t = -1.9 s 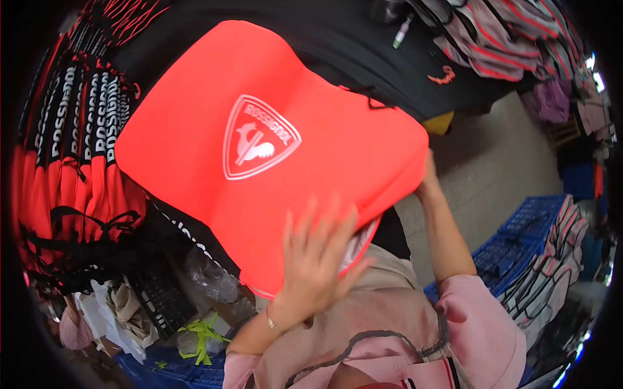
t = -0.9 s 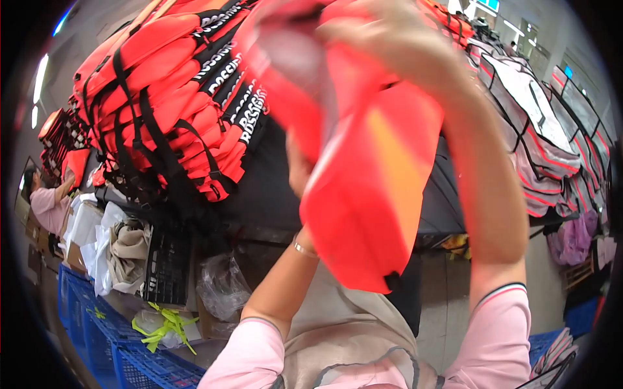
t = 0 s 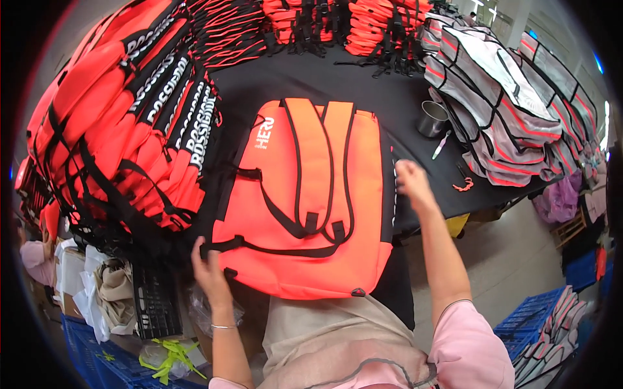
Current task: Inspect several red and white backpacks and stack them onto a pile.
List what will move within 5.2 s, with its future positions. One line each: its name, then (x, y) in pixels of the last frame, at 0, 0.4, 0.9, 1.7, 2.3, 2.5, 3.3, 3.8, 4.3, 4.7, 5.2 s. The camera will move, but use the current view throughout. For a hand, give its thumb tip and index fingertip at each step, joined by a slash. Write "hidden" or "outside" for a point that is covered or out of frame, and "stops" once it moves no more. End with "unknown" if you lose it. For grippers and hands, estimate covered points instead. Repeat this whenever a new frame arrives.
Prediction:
red Rossignol HERO backpack: (307, 197) (325, 233) (319, 232) (322, 237) (323, 231) (324, 239) (321, 246) (321, 249) (319, 249) (321, 245) (322, 244)
black thread snips with orange cord: (461, 172) (461, 172) (461, 172) (461, 172) (451, 171) (440, 167) (384, 169) (385, 170) (376, 149) (350, 161) (347, 165)
left hand: (215, 251)/(200, 238) (270, 332)/(242, 312) (242, 241)/(245, 232) (305, 142)/(301, 134) (352, 167)/(340, 143) (356, 195)/(347, 170) (344, 186)/(343, 176) (348, 181)/(343, 180) (332, 179)/(328, 182) stops
right hand: (396, 163)/(394, 163) (394, 197)/(392, 187) (345, 206)/(356, 180) (344, 111)/(338, 116) (451, 177)/(454, 170) (442, 175)/(444, 168) (373, 172)/(382, 171) (372, 173)/(381, 171) (376, 155)/(377, 138) (353, 169)/(357, 160) (350, 172)/(354, 164)

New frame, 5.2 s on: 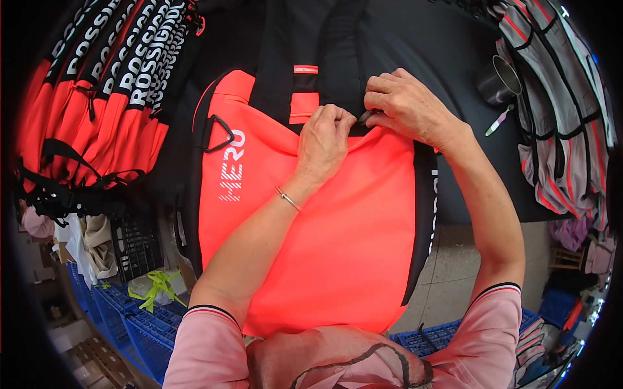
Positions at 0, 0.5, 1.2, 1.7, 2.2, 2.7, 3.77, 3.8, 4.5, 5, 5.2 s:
black thread snips with orange cord: (368, 116) (425, 60) (392, 102) (395, 103) (379, 99) (346, 109) (389, 80) (385, 80) (343, 89) stops
left hand: (346, 117)/(341, 120) (397, 264)/(389, 252) (333, 120)/(325, 118) (334, 119)/(329, 114) (329, 118)/(325, 116) (327, 118)/(323, 115) (324, 97)/(324, 95) (328, 98)/(326, 95) (332, 100)/(326, 108) stops
right hand: (371, 121)/(380, 110) (383, 71)/(401, 62) (378, 108)/(384, 93) (379, 107)/(383, 93) (358, 109)/(378, 84) (350, 113)/(358, 104) (383, 87)/(396, 78) (377, 90)/(390, 79) (359, 100)/(361, 87) (358, 100)/(363, 89) (358, 101)/(369, 90)

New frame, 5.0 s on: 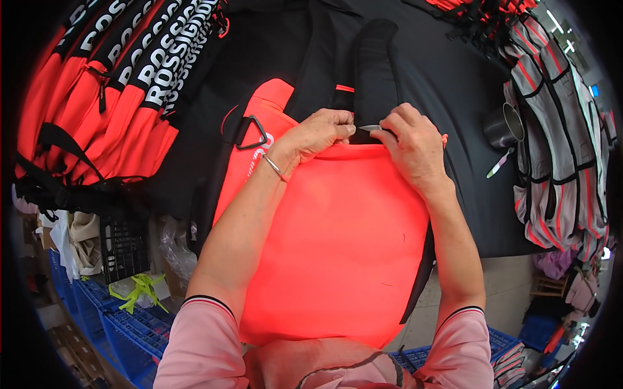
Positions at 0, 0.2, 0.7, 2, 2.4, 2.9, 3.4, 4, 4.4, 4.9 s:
red Rossignol HERO backpack: (321, 220) (321, 220) (322, 220) (338, 233) (334, 237) (350, 253) (345, 251) (334, 244) stops
black thread snips with orange cord: (376, 128) (379, 128) (379, 128) (389, 184) (423, 208) (426, 220) (419, 246) (411, 290) (391, 296) (391, 294)
left hand: (356, 129)/(347, 136) (355, 127)/(348, 136) (356, 129)/(351, 137) (265, 29)/(296, 28) (268, 181)/(286, 171) (355, 239)/(365, 215) (361, 274)/(372, 252) (355, 281)/(369, 278) stops
right hand: (379, 135)/(387, 125) (380, 136)/(392, 127) (380, 134)/(391, 129) (372, 182)/(369, 152) (410, 196)/(407, 202) (414, 208)/(404, 202) (397, 246)/(396, 238) (403, 292)/(407, 279) (383, 299)/(390, 291) (382, 298)/(386, 294)

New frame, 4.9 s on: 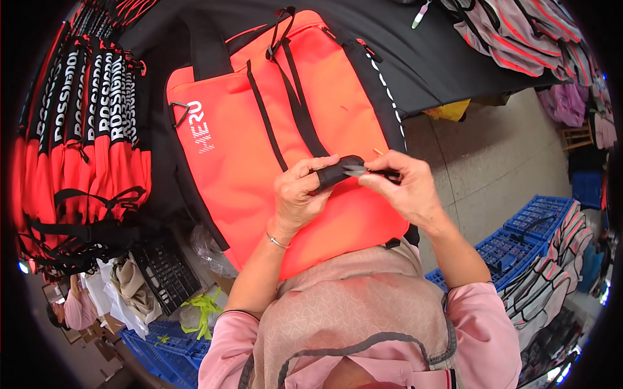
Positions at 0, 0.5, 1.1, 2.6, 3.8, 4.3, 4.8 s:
red Rossignol HERO backpack: (287, 151) (287, 155) (297, 168) (294, 165) (287, 149) (286, 150) (280, 139)
black thread snips with orange cord: (370, 171) (442, 117) (433, 144) (377, 210) (264, 28) (279, 64) (261, 33)
left hand: (334, 181)/(339, 169) (386, 247)/(396, 223) (367, 284)/(384, 275) (352, 211)/(348, 214) (363, 194)/(353, 153) (214, 99)/(207, 69) (222, 105)/(214, 113)
right hand: (362, 179)/(366, 174) (424, 122)/(429, 111) (415, 142)/(416, 144) (381, 216)/(388, 205) (246, 36)/(254, 26) (282, 68)/(282, 52) (262, 49)/(278, 48)

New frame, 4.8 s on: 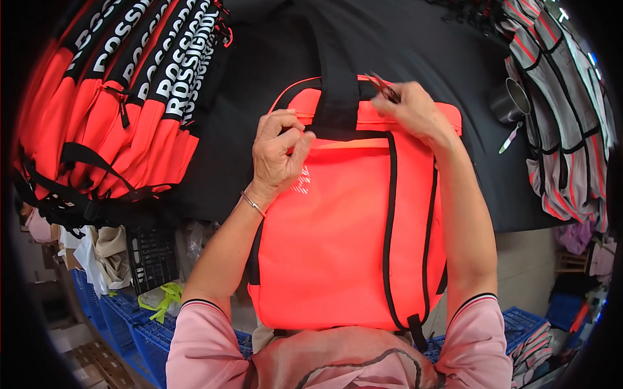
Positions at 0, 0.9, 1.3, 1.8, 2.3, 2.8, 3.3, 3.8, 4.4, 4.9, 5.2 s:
black thread snips with orange cord: (385, 88) (377, 110) (368, 107) (371, 118) (369, 117) (353, 126) (361, 109) (366, 105) (364, 106) stops
left hand: (314, 142)/(301, 146) (330, 124)/(329, 121) (330, 124)/(329, 119) (334, 130)/(338, 121) (329, 121)/(328, 118) (328, 120)/(327, 116) (330, 152)/(329, 150) (304, 121)/(303, 117) (306, 116)/(305, 113) (308, 121)/(305, 113) (306, 120)/(302, 118)
right hand: (377, 106)/(391, 114) (364, 117)/(373, 124) (367, 111)/(382, 102) (371, 125)/(379, 117) (371, 123)/(381, 116) (357, 129)/(367, 122) (361, 116)/(369, 109) (358, 117)/(371, 104) (364, 115)/(370, 104) (366, 117)/(370, 105) (358, 119)/(368, 105)

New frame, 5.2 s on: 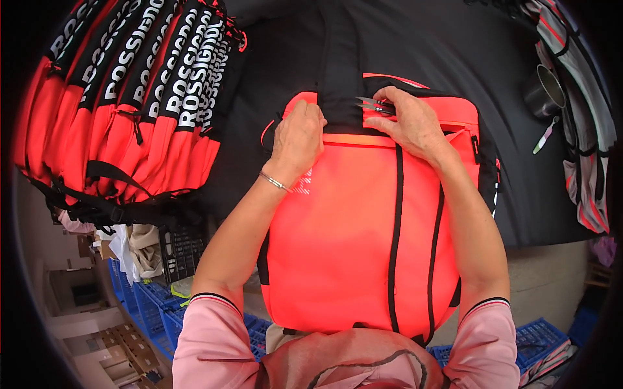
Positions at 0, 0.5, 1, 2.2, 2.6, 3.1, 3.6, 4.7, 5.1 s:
red Rossignol HERO backpack: (372, 211) (368, 210) (365, 211) (363, 212) (362, 214) (348, 226) (339, 271) (365, 232) (365, 232)
black thread snips with orange cord: (377, 106) (334, 120) (330, 124) (331, 127) (370, 62) (362, 63) (443, 191) (396, 274) (385, 273)
left hand: (321, 120)/(316, 119) (315, 127)/(309, 125) (314, 127)/(308, 124) (278, 129)/(269, 123) (277, 134)/(288, 133) (265, 104)/(251, 87) (339, 127)/(355, 97) (359, 266)/(359, 255) (360, 268)/(362, 260)
right hand: (374, 117)/(384, 101) (339, 127)/(348, 115) (334, 130)/(341, 119) (334, 130)/(344, 123) (353, 67)/(371, 66) (340, 71)/(358, 87) (405, 186)/(413, 160) (394, 275)/(400, 265) (381, 277)/(393, 270)

